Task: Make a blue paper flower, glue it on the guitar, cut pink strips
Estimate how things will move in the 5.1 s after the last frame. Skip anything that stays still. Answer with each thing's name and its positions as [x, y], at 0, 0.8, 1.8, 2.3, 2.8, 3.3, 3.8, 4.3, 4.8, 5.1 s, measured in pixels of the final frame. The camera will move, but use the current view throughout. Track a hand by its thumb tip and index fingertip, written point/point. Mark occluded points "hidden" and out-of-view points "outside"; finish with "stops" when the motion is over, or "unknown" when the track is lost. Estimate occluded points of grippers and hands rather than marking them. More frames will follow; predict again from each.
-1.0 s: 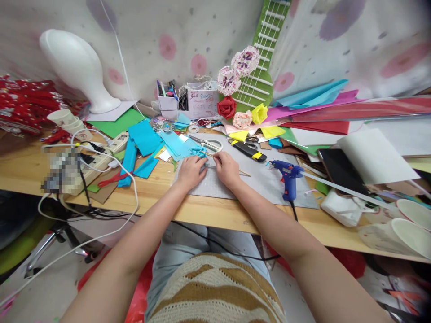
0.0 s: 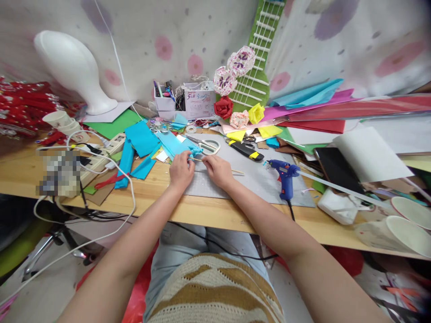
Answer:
left hand: [189, 160]/[191, 154] [200, 165]/[196, 164] [201, 165]/[201, 164] [200, 167]/[200, 165] [203, 168]/[201, 168] [204, 169]/[200, 170] stops

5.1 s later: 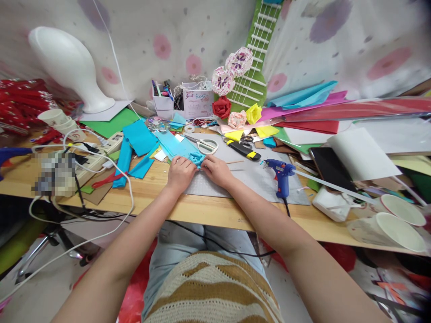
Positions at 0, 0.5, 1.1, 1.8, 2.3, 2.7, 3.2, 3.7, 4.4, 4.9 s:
left hand: [199, 169]/[195, 170] [198, 166]/[194, 170] [199, 168]/[195, 168] [199, 166]/[196, 166] [199, 164]/[196, 167] [198, 166]/[197, 166] [197, 164]/[199, 161] [196, 162]/[198, 163] [198, 165]/[196, 167] [197, 165]/[195, 169]

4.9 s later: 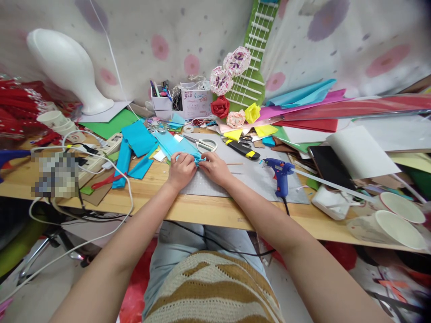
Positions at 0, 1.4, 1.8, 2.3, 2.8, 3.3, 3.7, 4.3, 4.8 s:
blue paper flower: [198, 159] [201, 154] [199, 153] [197, 154] [200, 152] [189, 153] [182, 155] [202, 163] [199, 163]
thin wooden stick: [222, 163] [228, 161] [229, 163] [227, 162] [228, 161] [220, 158] [231, 159] [238, 160] [238, 160]
left hand: [196, 165]/[194, 169] [201, 164]/[201, 168] [202, 160]/[201, 159] [201, 161]/[201, 161] [198, 155]/[198, 155] [191, 152]/[192, 149] [182, 155]/[180, 154] [205, 166]/[199, 155] [199, 167]/[199, 154]
right hand: [200, 166]/[198, 167] [206, 158]/[206, 161] [202, 160]/[204, 163] [202, 162]/[203, 165] [205, 158]/[205, 162] [208, 158]/[206, 162] [216, 153]/[215, 147] [203, 163]/[207, 150] [204, 163]/[206, 150]

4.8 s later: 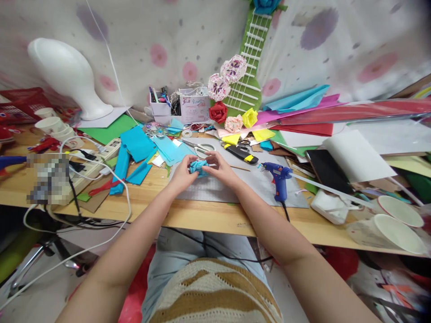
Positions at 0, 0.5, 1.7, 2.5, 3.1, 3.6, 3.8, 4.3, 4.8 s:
left hand: [198, 172]/[198, 159] [200, 171]/[197, 153] [203, 168]/[198, 157] [205, 165]/[199, 157] [207, 163]/[199, 156] [205, 164]/[198, 156] [206, 165]/[199, 157] [204, 162]/[199, 157] [194, 155]/[196, 157]
right hand: [203, 168]/[205, 155] [205, 168]/[205, 157] [208, 161]/[210, 158] [206, 164]/[208, 156] [207, 164]/[209, 153] [206, 165]/[208, 154] [207, 162]/[209, 153] [207, 164]/[209, 153] [210, 155]/[212, 151]

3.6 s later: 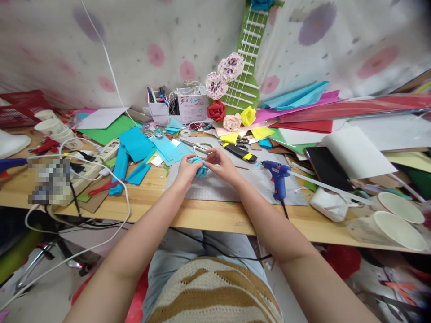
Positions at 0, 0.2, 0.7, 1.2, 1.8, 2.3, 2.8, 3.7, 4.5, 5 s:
blue paper flower: [200, 168] [201, 168] [201, 167] [199, 163] [200, 163] [190, 150] [188, 129] [204, 103] [170, 133] [155, 157]
green craft guitar with paper flowers: [242, 80] [242, 80] [242, 80] [242, 80] [242, 80] [242, 80] [242, 80] [242, 75] [208, 83] [201, 145]
left hand: [204, 163]/[197, 156] [204, 164]/[198, 157] [202, 161]/[197, 156] [192, 154]/[194, 156] [200, 159]/[198, 155] [191, 149]/[186, 143] [188, 129]/[185, 125] [202, 102]/[205, 95] [167, 130]/[173, 126] [152, 153]/[158, 146]
right hand: [204, 164]/[206, 153] [205, 161]/[207, 152] [205, 163]/[207, 152] [208, 154]/[210, 151] [207, 158]/[211, 151] [213, 153]/[218, 146] [254, 116]/[257, 116] [256, 103]/[252, 102] [242, 119]/[244, 120] [219, 177]/[226, 171]

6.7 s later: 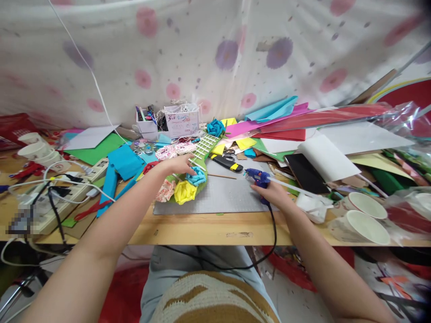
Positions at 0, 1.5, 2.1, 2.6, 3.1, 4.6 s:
blue paper flower: [196, 177] [179, 157] stops
blue hot glue gun: [260, 179] [212, 162] [215, 160] [215, 161] [216, 160] [213, 163]
left hand: [195, 175]/[198, 158] [179, 164]/[183, 159] [182, 163]/[186, 159] [181, 159]/[186, 156] [184, 162]/[187, 158] [182, 158]/[185, 154]
right hand: [251, 185]/[257, 188] [203, 166]/[207, 171] [206, 164]/[208, 167] [207, 166]/[212, 172] [207, 164]/[211, 170] [203, 169]/[207, 173]

